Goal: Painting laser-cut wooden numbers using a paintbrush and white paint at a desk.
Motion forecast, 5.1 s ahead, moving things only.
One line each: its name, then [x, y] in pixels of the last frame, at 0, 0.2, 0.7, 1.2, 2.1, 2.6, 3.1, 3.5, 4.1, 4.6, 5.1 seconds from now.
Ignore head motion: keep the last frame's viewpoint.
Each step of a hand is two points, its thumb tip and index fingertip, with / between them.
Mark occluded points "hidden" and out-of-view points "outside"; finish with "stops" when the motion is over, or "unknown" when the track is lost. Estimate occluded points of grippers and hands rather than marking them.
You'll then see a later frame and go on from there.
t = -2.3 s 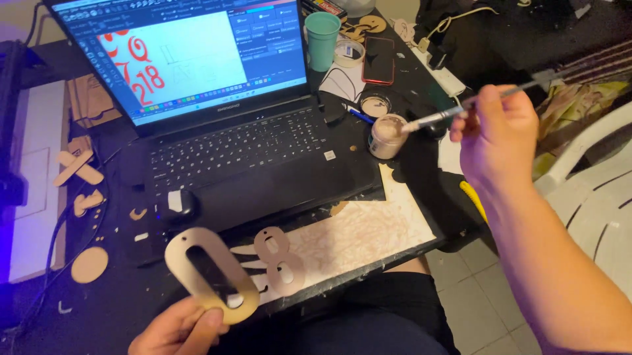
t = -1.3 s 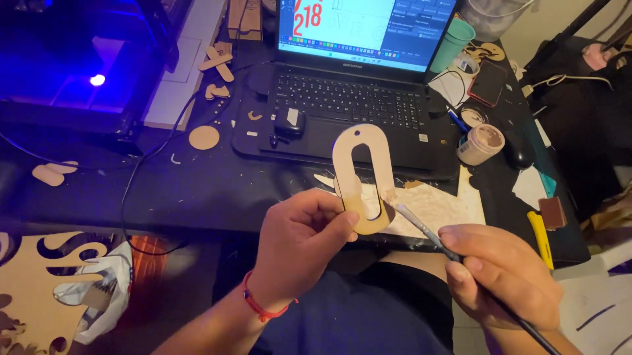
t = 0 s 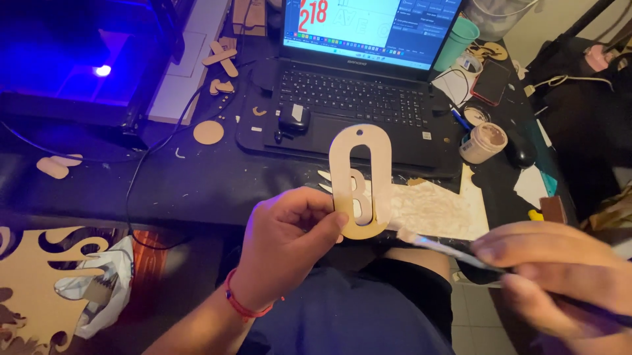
wooden number zero cutout: [360, 182] [367, 188] [365, 187] [364, 185] [360, 179] [363, 180] [362, 176] [360, 174] [371, 178] [400, 223] [417, 250]
black-handled paintbrush: [513, 276] [522, 227] [511, 248] [508, 269] [514, 264] [497, 269] [465, 298] [467, 299] [505, 306] [559, 183] [485, 210]
left hand: [344, 216]/[338, 226] [348, 222]/[341, 232] [347, 222]/[340, 230] [347, 221]/[341, 229] [346, 218]/[339, 229] [352, 217]/[344, 226] [351, 215]/[343, 222] [353, 214]/[343, 222] [357, 215]/[352, 222] [373, 219]/[356, 240] [382, 237]/[384, 252]
right hand: [510, 275]/[498, 256] [530, 239]/[529, 226] [511, 252]/[490, 230] [497, 269]/[508, 265] [513, 258]/[494, 247] [485, 265]/[491, 262] [451, 299]/[457, 287] [464, 297]/[463, 294] [516, 312]/[497, 301] [512, 232]/[539, 179] [451, 286]/[464, 204]

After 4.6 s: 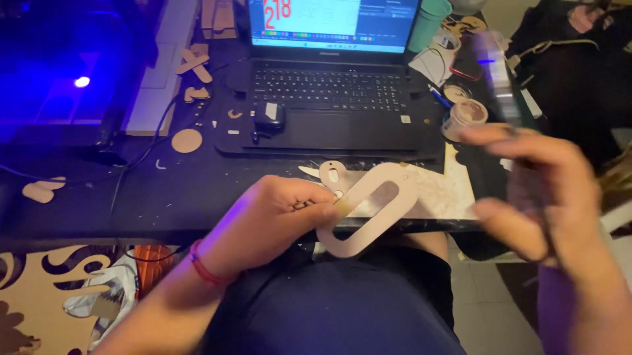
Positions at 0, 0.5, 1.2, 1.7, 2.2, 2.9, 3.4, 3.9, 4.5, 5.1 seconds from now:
wooden number zero cutout: [367, 210] [387, 235] [390, 242] [362, 245] [330, 250] [329, 246] [335, 246] [332, 244] [332, 241] [335, 234]
black-handled paintbrush: [518, 153] [448, 188] [468, 221] [435, 241] [502, 246] [465, 265] [466, 264] [437, 315] [446, 326] [427, 307]
left hand: [340, 209]/[327, 232] [351, 225]/[356, 240] [389, 303]/[381, 210] [350, 301]/[367, 212] [299, 273]/[362, 245] [300, 269]/[359, 245] [308, 271]/[365, 248] [309, 270]/[363, 249] [304, 266]/[371, 238] [324, 264]/[370, 235]
right hand: [479, 207]/[498, 151] [424, 267]/[426, 184] [409, 287]/[466, 224] [383, 294]/[435, 239] [552, 254]/[521, 239] [457, 288]/[445, 255] [467, 295]/[455, 257] [435, 347]/[434, 320] [466, 343]/[440, 317] [439, 347]/[437, 318]

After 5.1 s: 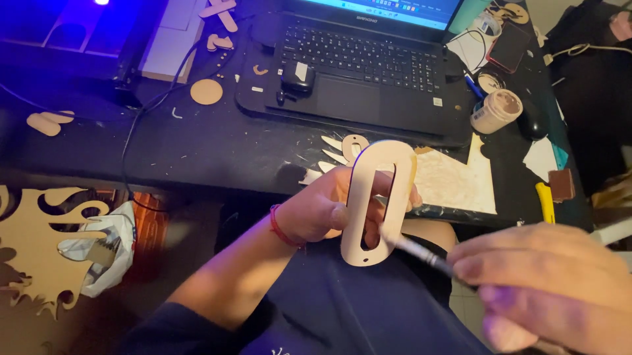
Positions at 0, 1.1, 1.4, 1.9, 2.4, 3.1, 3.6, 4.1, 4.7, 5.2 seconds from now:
wooden number zero cutout: [377, 203] [374, 226] [373, 223] [373, 231] [375, 237] [379, 242] [380, 246] [384, 236] [386, 233] [389, 232]
black-handled paintbrush: [479, 286] [528, 242] [524, 275] [551, 246] [548, 238] [557, 187] [561, 178] [530, 229] [510, 264] [508, 254]
left hand: [369, 231]/[411, 209] [338, 234]/[410, 224] [340, 239]/[412, 229] [334, 243]/[406, 237] [336, 245]/[411, 240] [341, 245]/[414, 246] [342, 245]/[415, 253] [350, 239]/[422, 235] [348, 238]/[419, 240] [350, 236]/[423, 236]
right hand: [491, 327]/[489, 299] [563, 295]/[532, 271] [606, 347]/[565, 317] [599, 265]/[576, 254] [591, 254]/[591, 237] [591, 208]/[627, 192] [613, 170]/outside [591, 190]/[607, 212] [520, 277]/[529, 257] [510, 269]/[512, 251]

